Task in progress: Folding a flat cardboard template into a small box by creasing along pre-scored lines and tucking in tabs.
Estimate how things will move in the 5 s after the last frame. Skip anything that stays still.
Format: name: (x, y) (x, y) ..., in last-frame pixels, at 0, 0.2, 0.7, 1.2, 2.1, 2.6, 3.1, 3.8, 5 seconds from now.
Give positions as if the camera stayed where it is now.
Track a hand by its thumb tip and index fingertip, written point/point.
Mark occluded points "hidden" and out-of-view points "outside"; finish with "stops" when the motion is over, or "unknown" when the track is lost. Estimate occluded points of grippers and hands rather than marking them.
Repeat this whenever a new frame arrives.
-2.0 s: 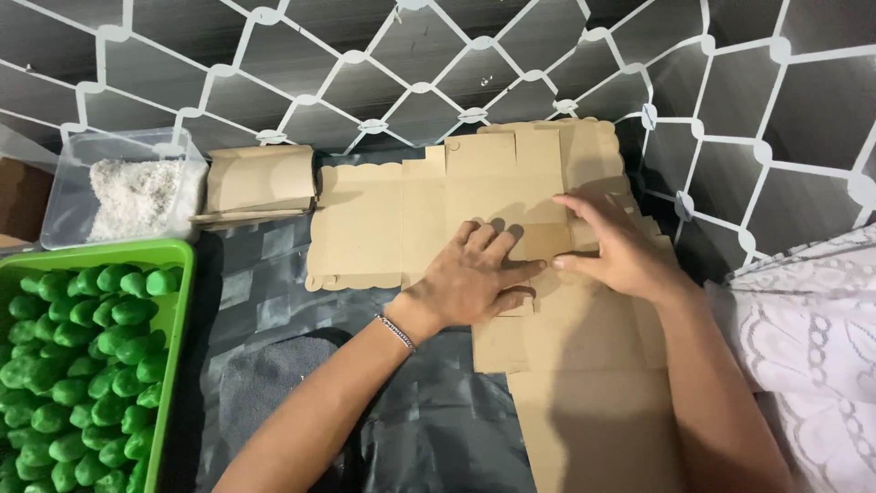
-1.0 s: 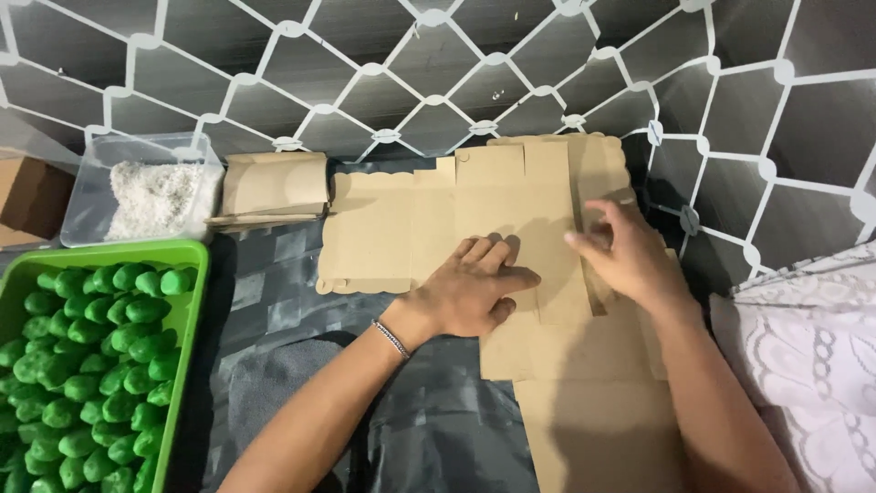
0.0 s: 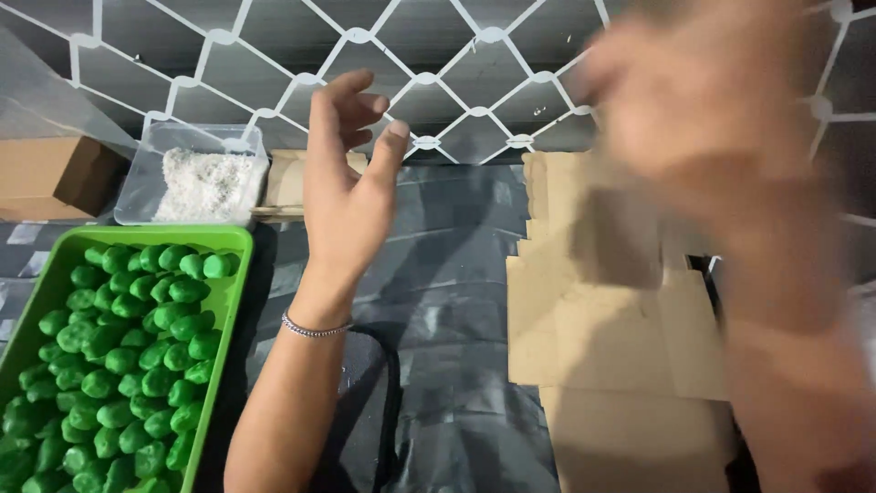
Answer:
brown cardboard box template with scalloped lid: (632, 205) (570, 219) (518, 248) (525, 234) (525, 228) (522, 227) (523, 229) (521, 228) (502, 231)
left hand: (395, 127)/(375, 84) (392, 129)/(367, 82) (451, 243)/(453, 225) (422, 333)/(430, 269) (421, 262)/(427, 242) (428, 261)/(426, 247) (426, 257)/(424, 242) (438, 284)/(424, 236) (456, 271)/(449, 235)
right hand: (652, 90)/(584, 95) (434, 256)/(414, 243) (473, 362)/(455, 302) (463, 317)/(453, 270) (457, 290)/(432, 262) (466, 295)/(462, 291) (471, 265)/(454, 222) (458, 301)/(443, 292) (490, 269)/(487, 222)

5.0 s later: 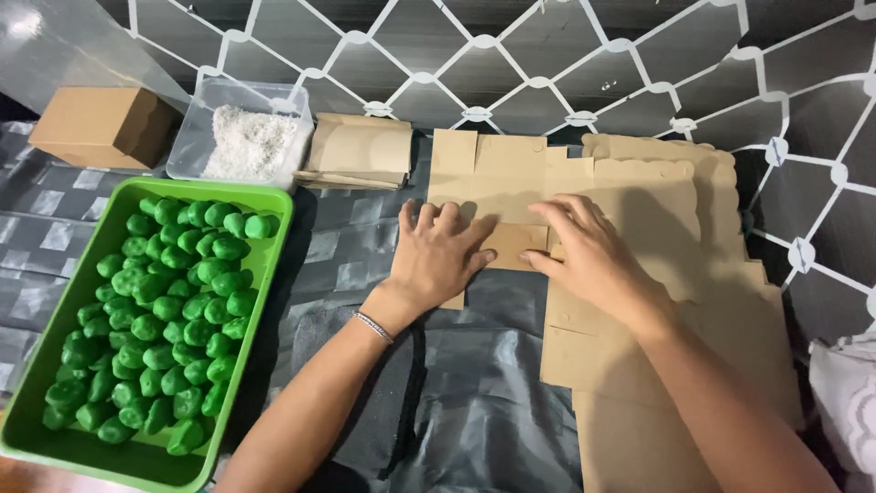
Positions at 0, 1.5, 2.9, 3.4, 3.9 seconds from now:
left hand: (493, 258)/(490, 218) (459, 247)/(464, 221) (508, 309)/(533, 272) (569, 277)/(549, 241) (544, 270)/(545, 229)
right hand: (530, 258)/(533, 208) (564, 249)/(549, 229) (567, 255)/(569, 237) (585, 244)/(578, 223) (607, 272)/(590, 237)

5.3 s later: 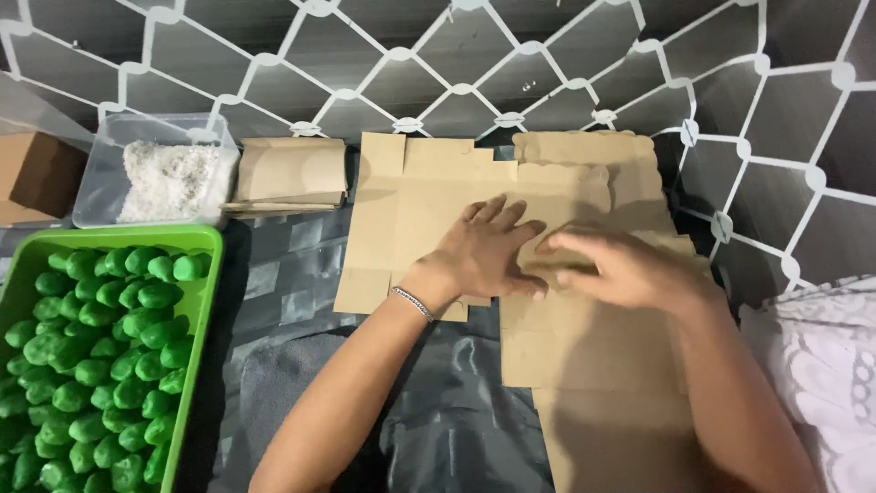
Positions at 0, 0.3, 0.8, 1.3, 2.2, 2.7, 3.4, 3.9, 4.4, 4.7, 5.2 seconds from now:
brown cardboard box template with scalloped lid: (472, 226) (474, 227) (473, 228) (475, 229) (469, 236) (467, 235) (467, 239) (487, 233) (491, 228) (503, 220) (508, 215)
left hand: (544, 293)/(540, 229) (537, 267)/(536, 228) (535, 267)/(538, 228) (551, 275)/(543, 230) (541, 282)/(568, 241) (561, 294)/(597, 272) (558, 291)/(569, 259) (494, 212)/(504, 181) (441, 176)/(454, 154) (380, 260)/(383, 218) (396, 304)/(403, 292)
right hand: (557, 282)/(546, 256) (561, 280)/(558, 242) (596, 283)/(584, 243) (596, 279)/(586, 254) (613, 293)/(620, 288) (608, 263)/(612, 246) (621, 288)/(609, 275) (506, 320)/(499, 266) (492, 282)/(482, 280) (517, 279)/(513, 276) (491, 291)/(474, 284)

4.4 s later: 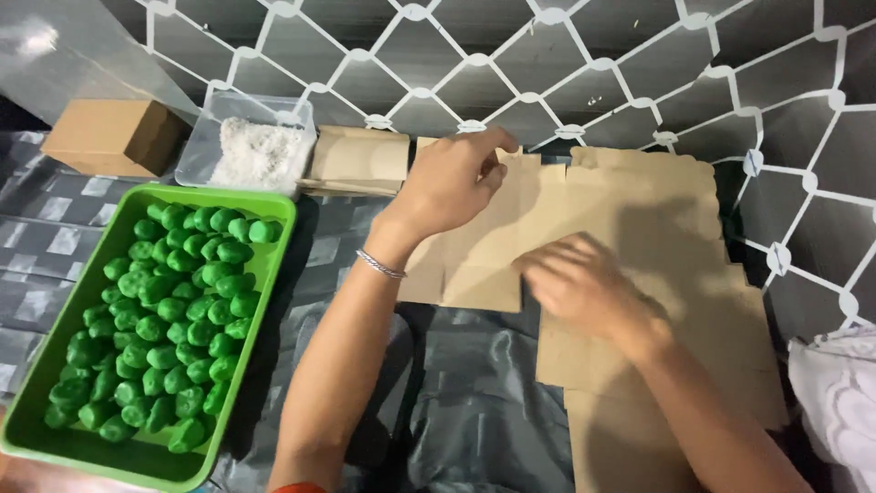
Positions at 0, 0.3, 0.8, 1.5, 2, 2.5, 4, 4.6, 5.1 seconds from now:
brown cardboard box template with scalloped lid: (537, 226) (549, 220) (554, 214) (574, 207) (562, 211) (562, 213) (570, 202) stops
left hand: (496, 170)/(511, 151) (427, 245)/(434, 208) (438, 285)/(445, 276) (503, 210)/(508, 197) (514, 237)/(510, 216) (523, 239)/(511, 255) (515, 242)/(526, 246) (521, 241)/(532, 247) (517, 243)/(529, 252)
right hand: (531, 277)/(522, 274) (556, 277)/(553, 273) (530, 284)/(514, 276) (520, 266)/(515, 263) (511, 272)/(508, 271) (512, 264)/(511, 272) (519, 255)/(524, 267) (518, 255)/(522, 261) (525, 251)/(522, 250)

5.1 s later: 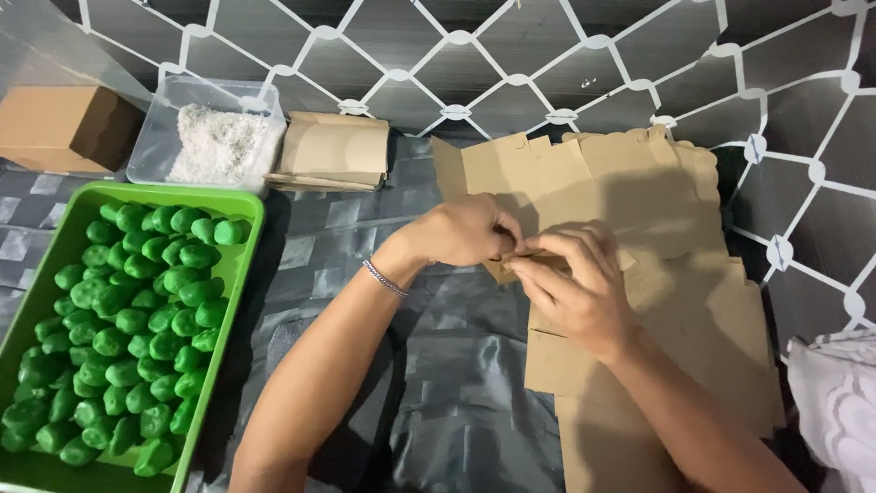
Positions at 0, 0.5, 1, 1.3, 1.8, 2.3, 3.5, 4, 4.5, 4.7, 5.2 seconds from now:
brown cardboard box template with scalloped lid: (561, 203) (564, 204) (564, 204) (566, 203) (563, 205) (566, 199) (542, 174) stops
left hand: (508, 244)/(521, 253) (506, 250)/(518, 250) (510, 243)/(522, 246) (507, 264)/(532, 250) (494, 260)/(480, 267) (517, 248)/(496, 259) (531, 240)/(551, 205) (537, 228)/(544, 237) (533, 222)/(540, 227) stops
right hand: (516, 257)/(514, 257) (514, 268)/(519, 262) (518, 267)/(518, 266) (521, 272)/(517, 269) (561, 278)/(557, 212) (596, 251)/(609, 253) (545, 256)/(543, 234) (550, 244)/(541, 238) (549, 247)/(548, 244) (549, 255)/(549, 245) (554, 244)/(564, 230)

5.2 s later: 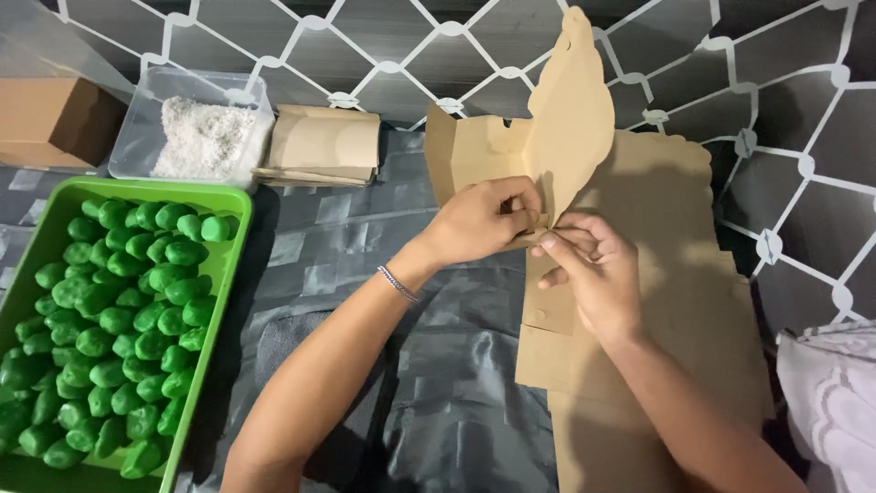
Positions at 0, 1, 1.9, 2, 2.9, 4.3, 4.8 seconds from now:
brown cardboard box template with scalloped lid: (528, 167) (526, 169) (521, 170) (519, 171) (494, 184) (495, 183) (489, 173)
left hand: (526, 214)/(537, 217) (526, 214)/(537, 225) (534, 224)/(541, 226) (536, 225)/(549, 230) (538, 235)/(543, 242) (549, 248)/(544, 240) (561, 252)/(567, 185)
right hand: (547, 238)/(557, 224) (547, 242)/(555, 231) (545, 246)/(557, 232) (546, 245)/(563, 227) (556, 248)/(570, 215) (558, 247)/(569, 255) (556, 247)/(596, 172)

